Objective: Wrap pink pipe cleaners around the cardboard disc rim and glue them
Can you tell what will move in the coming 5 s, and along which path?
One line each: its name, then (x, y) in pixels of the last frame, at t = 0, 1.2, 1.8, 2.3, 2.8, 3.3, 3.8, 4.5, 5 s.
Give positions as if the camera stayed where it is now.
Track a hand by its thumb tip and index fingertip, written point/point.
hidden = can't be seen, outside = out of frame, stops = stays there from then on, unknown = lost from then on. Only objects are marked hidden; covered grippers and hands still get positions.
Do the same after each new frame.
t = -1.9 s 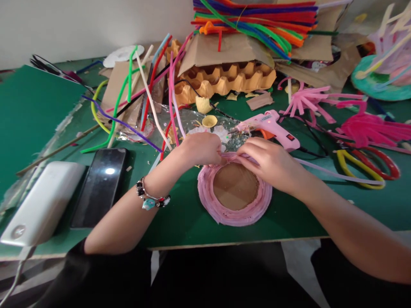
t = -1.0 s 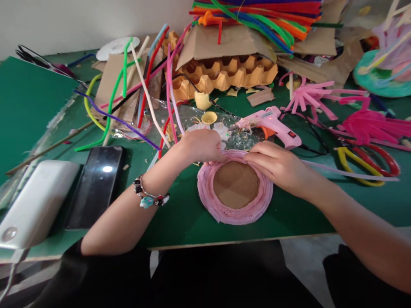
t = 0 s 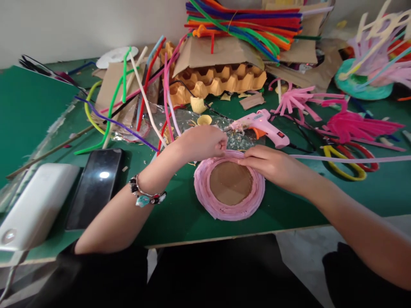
cardboard disc with pink rim: (230, 183) (230, 183) (242, 187) stops
pale pink pipe cleaner: (315, 158) (325, 158) (326, 166) (328, 160) (324, 168) (318, 173) (325, 173) (321, 178) (332, 186)
left hand: (221, 152)/(219, 157) (231, 155)/(233, 152) (229, 164)/(224, 149) (230, 161)/(234, 161) (230, 160)/(229, 158) (232, 161)/(228, 160) (232, 161)/(229, 160) (231, 162)/(229, 159) (251, 158)/(253, 160)
right hand: (249, 165)/(234, 164) (248, 163)/(240, 164) (249, 161)/(241, 166) (248, 161)/(241, 166) (252, 164)/(242, 164) (255, 166)/(244, 168) (257, 167)/(243, 169) (266, 173)/(252, 172) (265, 176)/(250, 172)

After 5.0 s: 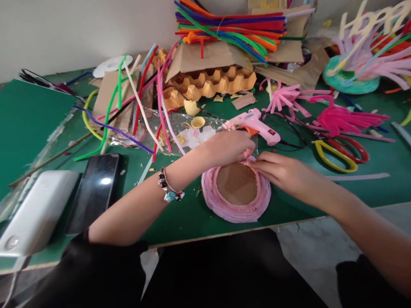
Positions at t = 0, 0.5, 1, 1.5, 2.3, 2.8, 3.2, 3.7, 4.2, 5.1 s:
cardboard disc with pink rim: (236, 185) (231, 187) (227, 188) (227, 189) (227, 189) (227, 189) (227, 189) (227, 189) (226, 188) (246, 178)
pale pink pipe cleaner: (321, 178) (325, 169) (302, 165) (300, 171) (305, 173) (313, 177) (314, 176) (315, 178) (319, 178) (302, 161)
left hand: (244, 156)/(247, 158) (235, 157)/(239, 156) (214, 159)/(210, 156) (207, 169)/(209, 168) (210, 167)/(217, 164) (210, 167)/(216, 163) (210, 169)/(216, 164) (208, 169)/(216, 163) (223, 161)/(226, 159) (222, 168)/(220, 165)
right hand: (258, 172)/(244, 169) (251, 165)/(246, 167) (233, 163)/(230, 168) (230, 166)/(226, 171) (235, 167)/(228, 171) (234, 167)/(227, 172) (234, 168)/(228, 171) (234, 167)/(226, 171) (235, 168)/(230, 172) (237, 161)/(232, 165)

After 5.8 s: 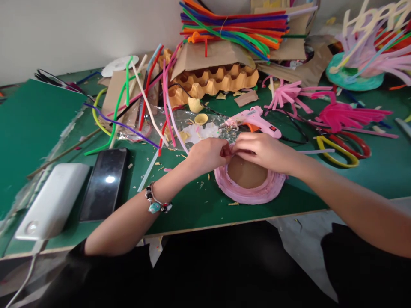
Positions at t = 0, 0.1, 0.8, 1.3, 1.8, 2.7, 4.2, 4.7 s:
pale pink pipe cleaner: (299, 152) (295, 140) (288, 139) (287, 141) (300, 126) (239, 99) (251, 130) (251, 130)
left hand: (226, 158)/(225, 157) (226, 158)/(225, 157) (226, 157)/(225, 157) (230, 155)/(225, 155) (229, 156)/(225, 155) (229, 151)/(228, 149) unknown
right hand: (236, 152)/(233, 158) (240, 150)/(233, 152) (245, 150)/(238, 155) (246, 152)/(239, 155) (253, 143)/(246, 152) (232, 140)/(229, 149) unknown

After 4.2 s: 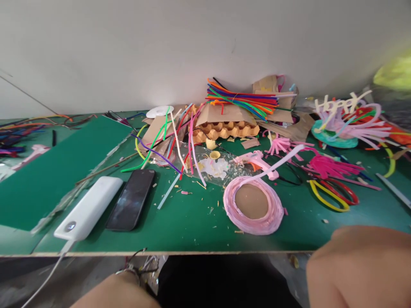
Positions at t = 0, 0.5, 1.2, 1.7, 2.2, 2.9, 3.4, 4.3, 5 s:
cardboard disc with pink rim: (252, 203) (252, 203) (237, 201) (236, 201) (237, 201) (233, 200) stops
pale pink pipe cleaner: (273, 167) (273, 167) (273, 167) (273, 167) (273, 167) (273, 167) (273, 167) (273, 167) (249, 173)
pale pink pipe cleaner: (194, 154) (194, 154) (194, 154) (194, 154) (194, 154) (194, 154) (191, 147) (267, 99) (302, 90)

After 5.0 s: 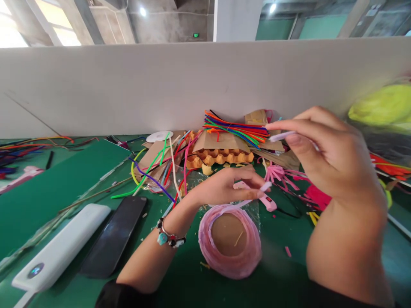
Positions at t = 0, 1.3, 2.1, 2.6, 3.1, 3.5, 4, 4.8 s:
pale pink pipe cleaner: (247, 200) (211, 191) (210, 185) (217, 182) (215, 184) (217, 177) (216, 187) (212, 190)
pale pink pipe cleaner: (281, 136) (232, 171) (234, 168) (232, 163) (231, 166) (226, 162) (225, 170) (234, 175)
left hand: (263, 194)/(268, 194) (226, 179)/(227, 188) (227, 174)/(224, 183) (225, 171)/(226, 180) (225, 171)/(229, 176) (224, 168)/(224, 172) (226, 177)/(224, 182) (226, 183)/(224, 187)
right hand: (285, 137)/(264, 136) (234, 173)/(228, 179) (229, 171)/(228, 174) (232, 163)/(235, 167) (231, 162)/(231, 163) (226, 162)/(219, 162) (225, 168)/(225, 174) (234, 177)/(229, 178)

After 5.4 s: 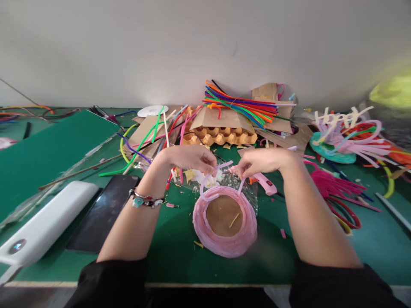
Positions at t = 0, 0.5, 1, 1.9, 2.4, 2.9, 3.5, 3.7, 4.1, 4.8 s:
pale pink pipe cleaner: (209, 175) (207, 175) (210, 163) (216, 167) (214, 168) (220, 164) (216, 160) (209, 162) (212, 161) (217, 162)
pale pink pipe cleaner: (243, 181) (236, 180) (233, 162) (229, 151) (241, 159) (232, 136) (225, 139) (228, 147) (231, 156) (242, 132)
left hand: (218, 174)/(210, 178) (216, 173)/(212, 178) (221, 157)/(223, 164) (225, 159)/(227, 169) (228, 163)/(227, 171) (234, 155)/(237, 161) (229, 152)/(226, 158) (226, 152)/(225, 155) (228, 150)/(227, 157) (229, 150)/(230, 158)
right hand: (246, 176)/(244, 183) (238, 173)/(237, 178) (239, 157)/(236, 160) (233, 144)/(230, 150) (234, 160)/(231, 166) (231, 139)/(239, 146) (232, 132)/(223, 141) (232, 145)/(228, 154) (233, 158)/(230, 165) (230, 132)/(230, 129)

